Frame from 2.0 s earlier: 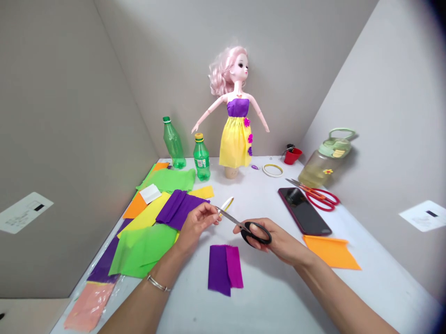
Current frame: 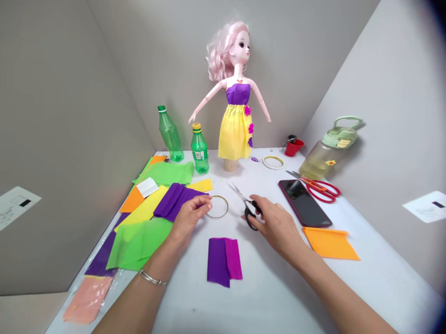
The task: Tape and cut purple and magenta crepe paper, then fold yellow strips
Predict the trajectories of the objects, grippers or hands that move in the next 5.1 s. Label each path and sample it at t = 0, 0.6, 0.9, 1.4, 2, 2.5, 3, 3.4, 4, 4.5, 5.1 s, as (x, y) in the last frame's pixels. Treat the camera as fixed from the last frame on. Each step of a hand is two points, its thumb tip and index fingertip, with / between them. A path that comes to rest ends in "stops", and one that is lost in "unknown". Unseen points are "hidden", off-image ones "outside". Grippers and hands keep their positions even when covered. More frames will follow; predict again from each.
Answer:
small piece of white tape: (210, 203) (228, 225) (228, 223) (231, 226) (228, 232) (227, 235) (228, 238) stops
left hand: (212, 205)/(212, 206) (227, 226)/(228, 228) (226, 226)/(228, 227) (222, 224)/(223, 211) (225, 232)/(227, 230) (221, 235)/(225, 236) (222, 238)/(224, 241) (221, 239)/(223, 241) (220, 239)/(224, 242) (218, 236)/(221, 237) (220, 237)/(220, 235)
right hand: (250, 216)/(249, 201) (235, 224)/(235, 227) (234, 226)/(231, 228) (236, 228)/(235, 233) (233, 230)/(232, 236) (236, 227)/(234, 231) (236, 236)/(235, 241) (231, 239)/(234, 243) stops

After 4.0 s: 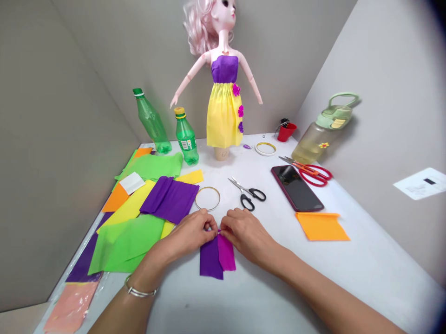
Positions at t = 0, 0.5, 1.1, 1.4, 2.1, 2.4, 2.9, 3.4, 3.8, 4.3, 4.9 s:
thin white tape roll: (208, 199) (208, 199) (208, 199) (208, 199) (214, 196) (221, 205) (222, 205) (222, 204) (222, 204) (223, 203) (223, 196)
left hand: (213, 232)/(216, 234) (210, 229)/(213, 230) (212, 229)/(212, 228) (210, 224)/(211, 224) (211, 208)/(212, 208) (216, 214)/(218, 212) (221, 215)/(219, 212) (219, 213)/(217, 210) (220, 215)/(216, 212) (219, 211)/(215, 212) (213, 208)/(215, 209)
right hand: (224, 229)/(226, 235) (223, 229)/(225, 234) (223, 228)/(226, 232) (223, 228)/(224, 232) (234, 206)/(227, 195) (232, 209)/(223, 204) stops

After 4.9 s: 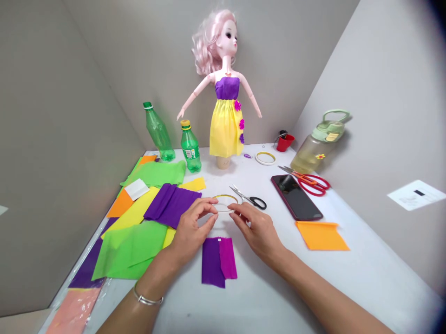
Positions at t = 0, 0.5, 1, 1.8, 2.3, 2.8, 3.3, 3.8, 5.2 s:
black-handled scissors: (249, 199) (249, 199) (249, 199) (249, 199) (249, 199) (246, 202) (252, 191) (227, 228) (228, 225)
thin white tape roll: (225, 203) (224, 204) (225, 204) (226, 204) (228, 207) (218, 196) (212, 191) (215, 193) (223, 197)
left hand: (216, 215)/(218, 216) (215, 215)/(217, 217) (216, 216)/(217, 217) (215, 216)/(216, 217) (221, 217)/(217, 219) (202, 200)/(201, 200) (197, 198)/(197, 198) (202, 199)/(201, 199) (209, 204)/(206, 202)
right hand: (234, 213)/(227, 209) (234, 214)/(228, 209) (234, 214)/(228, 209) (233, 215)/(228, 210) (235, 214)/(228, 206) (252, 211)/(249, 206) (263, 193)/(245, 184) (229, 230)/(217, 235) (233, 232)/(216, 230)

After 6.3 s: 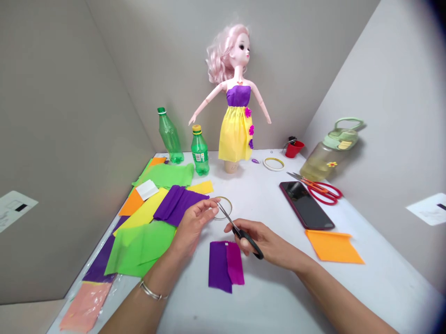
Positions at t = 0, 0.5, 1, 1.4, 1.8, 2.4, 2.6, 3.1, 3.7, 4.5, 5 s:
black-handled scissors: (237, 230) (237, 233) (239, 215) (248, 212) stops
small piece of white tape: (218, 204) (217, 204) (215, 200) (226, 236) (226, 249) (226, 254) (227, 254) (223, 254) (225, 253) (225, 254) (227, 243)
left hand: (219, 209)/(217, 209) (220, 209)/(217, 211) (215, 207)/(213, 210) (225, 234)/(226, 236) (221, 248)/(222, 252) (221, 251)/(221, 253) (219, 252)/(221, 253) stops
right hand: (237, 241)/(229, 237) (235, 244)/(227, 237) (240, 228)/(238, 210) (254, 220)/(252, 213) (242, 232)/(243, 236) (241, 244)/(241, 250) (236, 251)/(236, 255) (228, 251)/(235, 261) (229, 250)/(231, 257) (228, 250)/(231, 258) (233, 243)/(229, 247)

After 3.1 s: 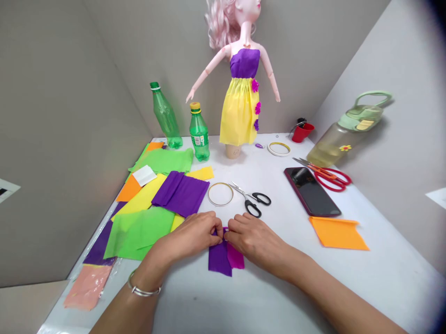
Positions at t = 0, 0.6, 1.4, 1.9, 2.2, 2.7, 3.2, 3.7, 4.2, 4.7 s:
small piece of white tape: (224, 239) (225, 239) (225, 239) (227, 229) (230, 228) (229, 233) (231, 237) (228, 241) stops
left hand: (217, 238)/(220, 240) (215, 237)/(219, 239) (215, 237)/(219, 238) (218, 235)/(221, 238) (224, 231)/(226, 230) (225, 231)/(226, 235) (226, 235)/(228, 237) (223, 239)/(225, 244) stops
right hand: (228, 236)/(235, 246) (229, 236)/(231, 242) (228, 236)/(232, 243) (234, 229)/(230, 233) (234, 229)/(231, 232) (233, 233)/(230, 236) (240, 221)/(236, 224) (241, 235)/(244, 239) (235, 239)/(237, 242) (234, 238)/(237, 243)

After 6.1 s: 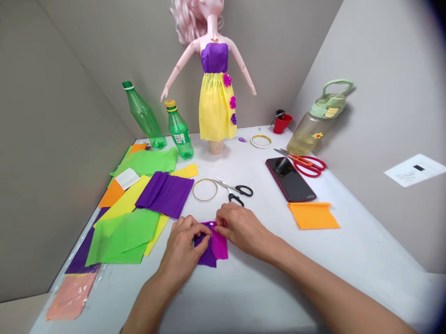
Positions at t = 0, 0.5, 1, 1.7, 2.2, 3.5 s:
small piece of white tape: (211, 235) (211, 235) (210, 235) (206, 229) (206, 227) (210, 231)
left hand: (208, 234)/(212, 236) (203, 234)/(208, 235) (200, 234)/(204, 235) (202, 233)/(205, 229) (204, 230)/(205, 231) (205, 231)/(206, 235)
right hand: (220, 226)/(222, 229) (215, 235)/(213, 240) (213, 231)/(213, 237) (208, 228)/(207, 232) (209, 228)/(208, 231) (212, 230)/(212, 238)

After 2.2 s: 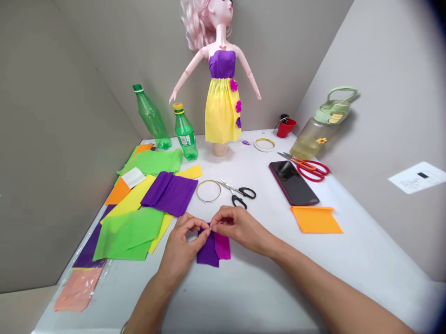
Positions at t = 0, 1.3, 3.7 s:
left hand: (208, 230)/(209, 231) (209, 231)/(210, 235) outside

